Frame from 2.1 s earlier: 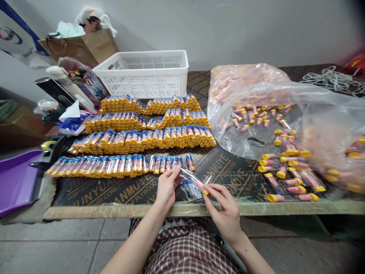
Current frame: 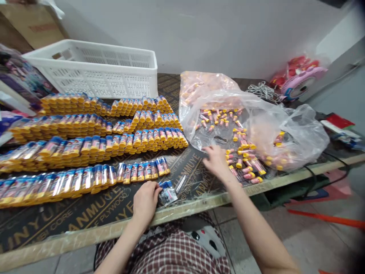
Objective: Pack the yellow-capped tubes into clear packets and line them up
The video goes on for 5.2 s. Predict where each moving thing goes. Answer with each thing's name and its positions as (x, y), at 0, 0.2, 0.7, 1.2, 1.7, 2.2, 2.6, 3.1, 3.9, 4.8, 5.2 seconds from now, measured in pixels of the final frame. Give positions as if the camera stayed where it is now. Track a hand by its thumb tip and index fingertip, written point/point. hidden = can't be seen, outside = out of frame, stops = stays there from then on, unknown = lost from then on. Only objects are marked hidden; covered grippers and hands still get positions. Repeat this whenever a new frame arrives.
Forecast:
yellow-capped pink tube: (226, 161) (226, 160) (215, 162) (184, 180) (179, 185) (169, 189) (168, 198) (170, 202) (172, 163) stops
clear packet with blue top: hidden hidden (158, 182) (163, 186) (159, 179) (159, 181) (167, 191) (170, 197) (171, 160) stops
yellow-capped pink tube: (227, 157) (227, 157) (227, 157) (227, 157) (227, 157) (227, 157) (227, 157) (227, 157) (227, 157) (207, 172) (198, 178)
yellow-capped pink tube: (230, 151) (230, 151) (230, 151) (230, 151) (230, 151) (230, 151) (230, 151) (230, 151) (230, 151) (209, 164) (200, 169)
left hand: (159, 187)/(159, 192) (159, 188)/(160, 192) (162, 184)/(156, 178) (159, 188)/(162, 188) (157, 176)/(153, 176) (153, 174)/(153, 178) (170, 188)/(169, 185) (176, 195)/(174, 193) (163, 186)/(162, 185) (161, 186)/(158, 190) (162, 183)/(159, 183)
right hand: (205, 160)/(202, 150) (228, 164)/(224, 162) (215, 165)/(214, 160) (192, 183)/(188, 177) (190, 193)/(186, 185) (182, 199)/(175, 191) (179, 201)/(176, 179) (180, 209)/(169, 183) (174, 168)/(164, 151) (214, 169)/(207, 162) (204, 179)/(197, 174)

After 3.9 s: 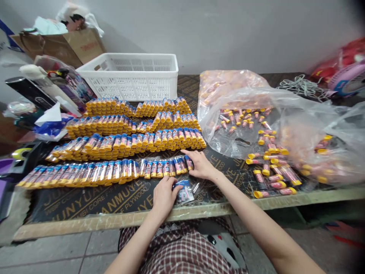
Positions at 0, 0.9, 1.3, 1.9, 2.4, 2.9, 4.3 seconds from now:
yellow-capped pink tube: (254, 161) (227, 176) (216, 181) (203, 186) (188, 190) (190, 190) (190, 201)
clear packet with blue top: hidden (179, 188) (181, 187) (179, 178) (177, 180) (174, 179) (189, 195)
yellow-capped pink tube: (255, 156) (228, 168) (218, 172) stops
left hand: (179, 185)/(178, 183) (178, 184)/(175, 188) (179, 182)/(176, 182) (174, 174)/(172, 176) (172, 172)/(171, 177) (169, 172)/(167, 175) (197, 200)/(195, 192)
right hand: (191, 169)/(181, 151) (234, 174)/(225, 166) (222, 182)/(214, 176) (208, 193)/(206, 186) (198, 201)/(194, 193) (204, 198)/(198, 193) (198, 209)/(190, 181)

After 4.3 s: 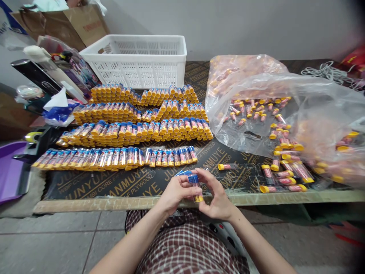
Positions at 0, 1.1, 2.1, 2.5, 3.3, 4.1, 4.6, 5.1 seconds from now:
yellow-capped pink tube: (197, 190) (200, 152) stops
clear packet with blue top: (195, 185) (200, 149) stops
yellow-capped pink tube: (226, 167) (225, 166) (204, 177) (197, 181) (199, 180) (197, 181) (189, 182) (194, 191)
clear packet with blue top: hidden (186, 176) (184, 169) (185, 171) (179, 169) (178, 170) (181, 174) (192, 185)
left hand: (203, 190)/(201, 183) (181, 176)/(182, 179) (179, 164)/(178, 167) (178, 163)/(177, 167) (175, 163)/(175, 169) (174, 163)/(174, 171) (179, 168)/(178, 168) (197, 183)/(196, 182)
right hand: (203, 199)/(197, 171) (223, 165)/(213, 150) (212, 189)/(209, 180) (207, 193)/(201, 184) (208, 193)/(204, 184) (205, 194)/(200, 185) (201, 198)/(191, 190) (200, 200)/(192, 171)

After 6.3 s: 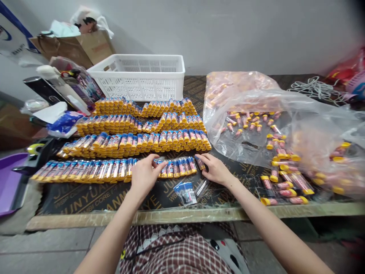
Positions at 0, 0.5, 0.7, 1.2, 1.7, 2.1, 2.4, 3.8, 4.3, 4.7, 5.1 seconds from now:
yellow-capped pink tube: (201, 164) (201, 178) (201, 186) (197, 191) (196, 189) (195, 193) (195, 194) (192, 166) stops
clear packet with blue top: (200, 161) (198, 175) (199, 182) (195, 186) (195, 185) (194, 188) (193, 189) (192, 163) stops
yellow-capped pink tube: (159, 162) (149, 167) stops
clear packet with blue top: (159, 161) (150, 165) stops
yellow-capped pink tube: (267, 184) (267, 184) (267, 184) (267, 184) (267, 184) (267, 184) (267, 184) (270, 184) (238, 179) (211, 185) (210, 184)
left hand: (167, 162)/(161, 160) (199, 169)/(202, 176) (202, 177)/(200, 182) (201, 180)/(195, 185) (193, 180)/(196, 180) (196, 185)/(196, 182) (196, 186)/(196, 184) (180, 186)/(178, 185) (182, 187)/(180, 191) (181, 186)/(179, 189) (185, 187)/(184, 188)
right hand: (205, 169)/(195, 156) (211, 181)/(206, 173) (208, 193)/(206, 170) (203, 200)/(200, 172) (200, 203)/(196, 172) (201, 202)/(194, 175) (202, 204)/(194, 175) (261, 181)/(266, 175) (236, 180)/(236, 170) (215, 190)/(211, 184) (214, 191)/(208, 183)

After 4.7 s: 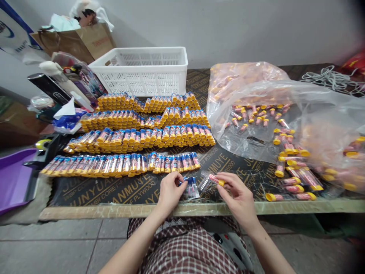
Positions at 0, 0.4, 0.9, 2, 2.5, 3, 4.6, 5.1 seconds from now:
yellow-capped pink tube: (216, 180) (214, 179) (203, 191) (195, 182) (198, 190) (201, 193) (165, 162) (165, 162)
clear packet with blue top: (189, 183) (189, 182) (184, 186) (185, 172) (195, 184) (199, 188) (165, 160) (165, 160)
yellow-capped pink tube: (281, 169) (281, 169) (281, 169) (281, 169) (281, 169) (281, 169) hidden (215, 182)
clear packet with blue top: hidden hidden hidden hidden hidden hidden (188, 185) (186, 176)
left hand: (185, 181)/(182, 183) (188, 182)/(187, 183) (179, 179)/(177, 181) (179, 165)/(178, 169) (199, 182)/(197, 182) (203, 187)/(201, 188) (185, 183)/(185, 186) (186, 176)/(180, 169)
right hand: (219, 185)/(215, 179) (218, 186)/(212, 178) (205, 193)/(198, 191) (206, 197)/(198, 185) (205, 196)/(204, 171) (206, 203)/(201, 174) unknown

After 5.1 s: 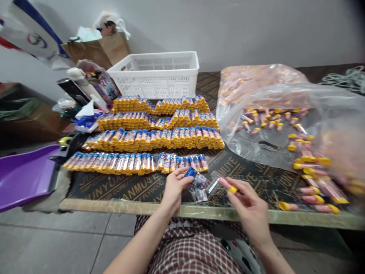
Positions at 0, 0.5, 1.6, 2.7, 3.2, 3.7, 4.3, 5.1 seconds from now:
yellow-capped pink tube: (226, 185) (224, 185) (221, 177) (208, 190) (210, 195) (211, 195) (180, 161) (167, 164)
clear packet with blue top: (195, 177) (199, 178) (191, 173) (205, 184) (208, 189) (209, 189) (179, 159) (167, 162)
left hand: (196, 177)/(189, 170) (196, 172)/(194, 174) (187, 163)/(184, 167) (208, 181)/(205, 180) (213, 188)/(208, 187) (213, 187)/(207, 188) (187, 159)/(181, 156) (196, 185)/(193, 184)
right hand: (230, 192)/(227, 180) (227, 198)/(226, 187) (225, 188)/(223, 178) (213, 198)/(213, 175) (213, 206)/(213, 175) (213, 204)/(217, 173) (264, 179)/(269, 165) (278, 181)/(279, 169)

